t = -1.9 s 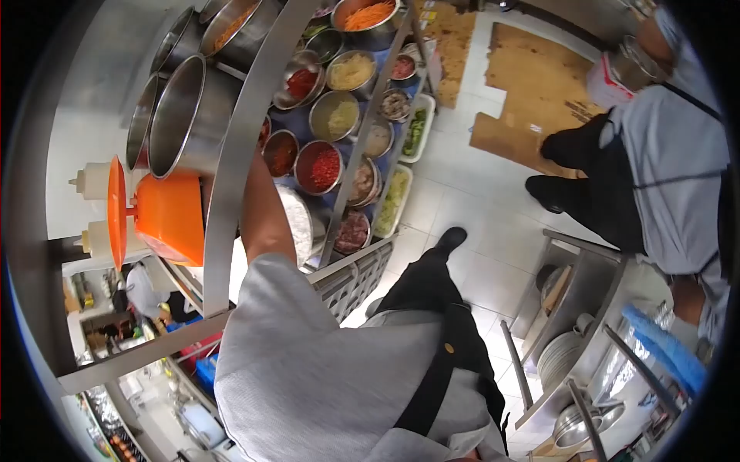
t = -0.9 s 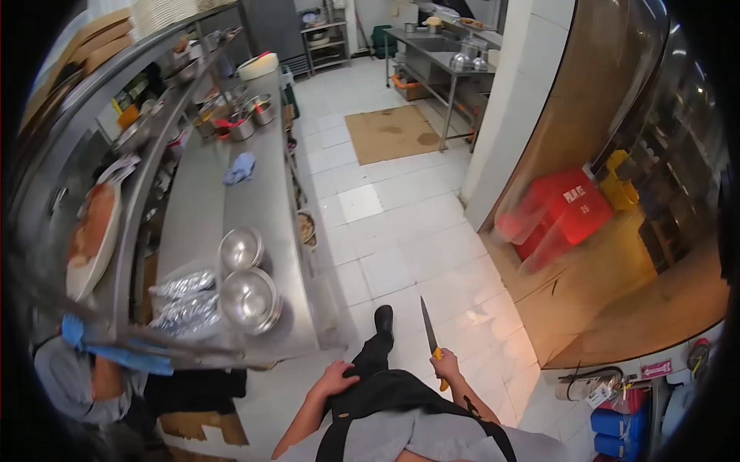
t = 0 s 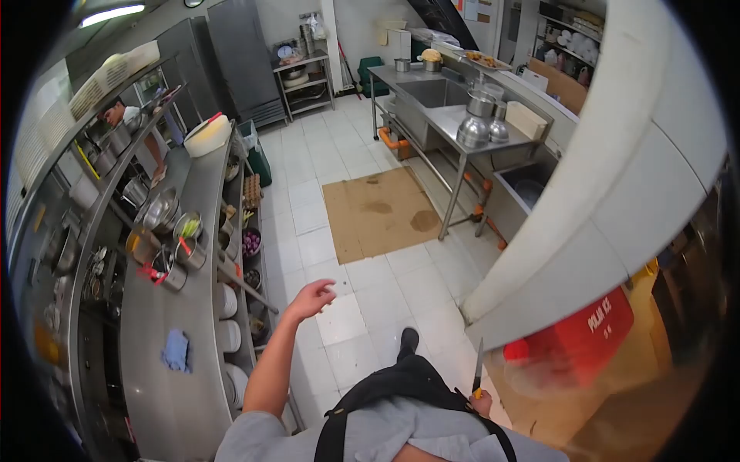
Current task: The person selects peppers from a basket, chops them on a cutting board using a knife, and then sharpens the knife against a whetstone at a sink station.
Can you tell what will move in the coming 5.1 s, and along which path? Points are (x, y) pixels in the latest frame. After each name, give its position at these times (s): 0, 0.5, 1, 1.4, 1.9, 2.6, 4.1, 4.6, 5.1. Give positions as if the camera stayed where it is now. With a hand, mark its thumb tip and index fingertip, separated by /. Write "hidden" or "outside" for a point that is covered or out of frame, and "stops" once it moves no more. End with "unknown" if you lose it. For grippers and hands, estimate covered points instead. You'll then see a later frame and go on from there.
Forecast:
yellow-handled chef's knife: (479, 372) (423, 174) (418, 132) (436, 98) (448, 82) (440, 82) (435, 94) (428, 90) (453, 88)
dark gray whetstone: hidden (451, 74) (451, 74) (451, 74) (451, 74) (451, 74) (433, 82) (457, 96) (433, 84)
left hand: (333, 300)/(334, 288) (311, 341)/(311, 348) (333, 148)/(329, 143) (377, 111)/(378, 113) (378, 80)/(380, 82) (444, 71)/(449, 66) (430, 78)/(429, 83) (460, 90)/(458, 94) (431, 80)/(430, 85)
right hand: (473, 394)/(476, 390) (425, 185)/(427, 188) (414, 143)/(422, 137) (428, 101)/(435, 103) (441, 84)/(448, 84) (432, 83)/(439, 83) (427, 93)/(432, 99) (417, 90)/(425, 90) (450, 89)/(453, 92)

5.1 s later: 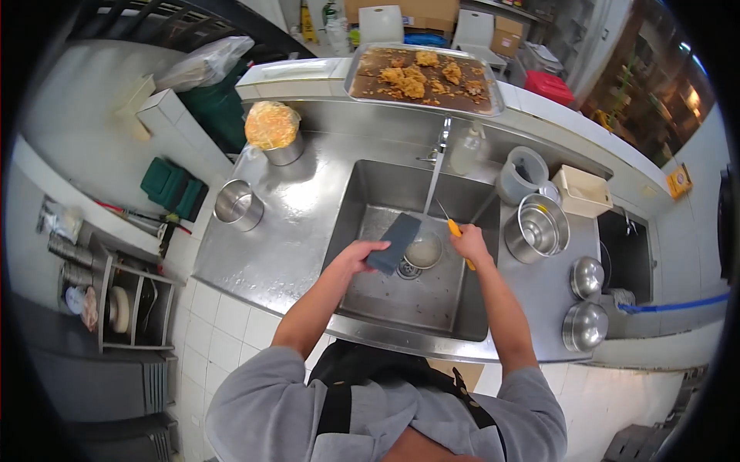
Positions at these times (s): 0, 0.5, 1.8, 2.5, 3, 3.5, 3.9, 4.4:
yellow-handled chef's knife: (450, 222) (437, 199) (315, 272) (331, 259) (336, 251) (327, 268) (317, 259) (286, 273)
dark gray whetstone: (393, 243) (298, 249) (290, 243) stops
left hand: (388, 241)/(389, 247) (290, 259)/(297, 262) (304, 273)/(305, 251) (324, 273)/(319, 244) (325, 268)/(319, 240) (318, 279)/(309, 252) (309, 277)/(299, 248) (284, 286)/(273, 256)
right hand: (453, 235)/(457, 234) (432, 217)/(433, 224) (334, 301)/(343, 283) (352, 293)/(346, 274) (350, 286)/(349, 266) (348, 295)/(345, 278) (335, 283)/(334, 268) (305, 288)/(309, 272)

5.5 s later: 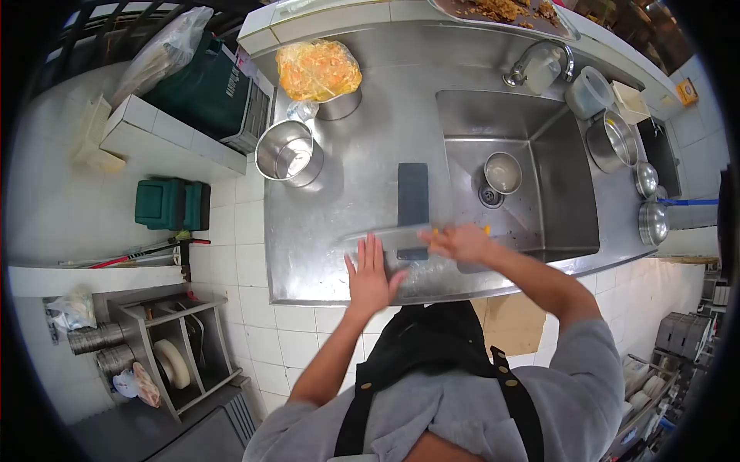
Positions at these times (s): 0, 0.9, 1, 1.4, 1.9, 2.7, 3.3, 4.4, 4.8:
yellow-handled chef's knife: (405, 237) (402, 189) (399, 192) (401, 226) (403, 231) (416, 215) (434, 220) (455, 187) (457, 194)
left hand: (403, 257)/(374, 225) (404, 225)/(374, 193) (403, 231)/(373, 197) (402, 277)/(370, 243) (406, 257)/(375, 224) (419, 239)/(392, 202) (428, 252)/(404, 215) (450, 224)/(430, 184) (454, 239)/(439, 198)
right hand: (432, 245)/(421, 226) (427, 217)/(420, 197) (427, 217)/(420, 197) (428, 238)/(417, 219) (429, 239)/(420, 219) (446, 232)/(439, 210) (455, 244)/(449, 223) (475, 217)/(472, 197) (484, 229)/(483, 208)

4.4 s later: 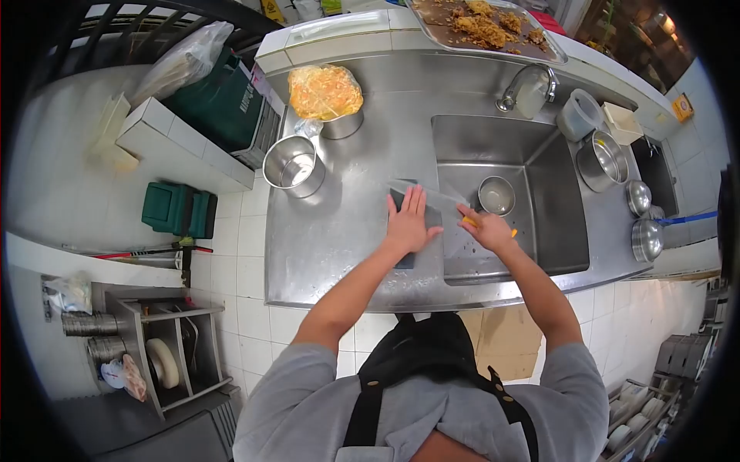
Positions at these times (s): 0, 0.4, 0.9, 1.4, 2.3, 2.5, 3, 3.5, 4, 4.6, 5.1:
yellow-handled chef's knife: (443, 203) (445, 210) (449, 230) (450, 275) (451, 230) (441, 257) (424, 253) (398, 204) (388, 219) (390, 219) (389, 207)
left hand: (438, 237)/(420, 199) (441, 251)/(427, 212) (444, 266)/(434, 225) (445, 302)/(438, 262) (444, 269)/(434, 228) (436, 280)/(423, 238) (421, 273)/(400, 233) (403, 248)/(376, 212) (390, 269)/(365, 234) (396, 244)/(386, 215) (399, 241)/(384, 212)
right hand: (461, 232)/(460, 213) (470, 243)/(469, 224) (474, 262)/(472, 239) (480, 296)/(476, 276) (475, 259)/(472, 238) (462, 274)/(458, 254) (445, 261)/(439, 241) (421, 234)/(417, 215) (413, 244)/(407, 226) (412, 237)/(408, 217) (411, 227)/(406, 211)

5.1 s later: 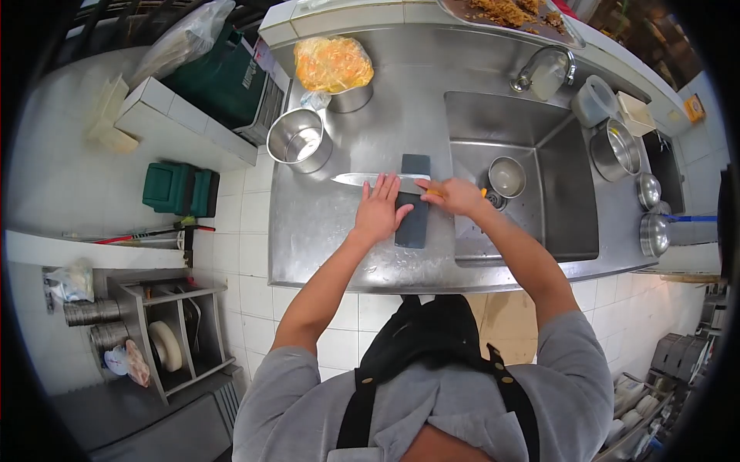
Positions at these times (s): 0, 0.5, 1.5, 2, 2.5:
yellow-handled chef's knife: (400, 184) (401, 206) (405, 178) (410, 187) (416, 238)
left hand: (411, 219)/(395, 188) (413, 240)/(395, 206) (416, 213)/(396, 180) (424, 228)/(402, 193) (432, 265)/(412, 227)
right hand: (424, 206)/(418, 188) (426, 223)/(420, 206) (425, 201)/(418, 181) (431, 213)/(425, 196) (441, 247)/(436, 224)

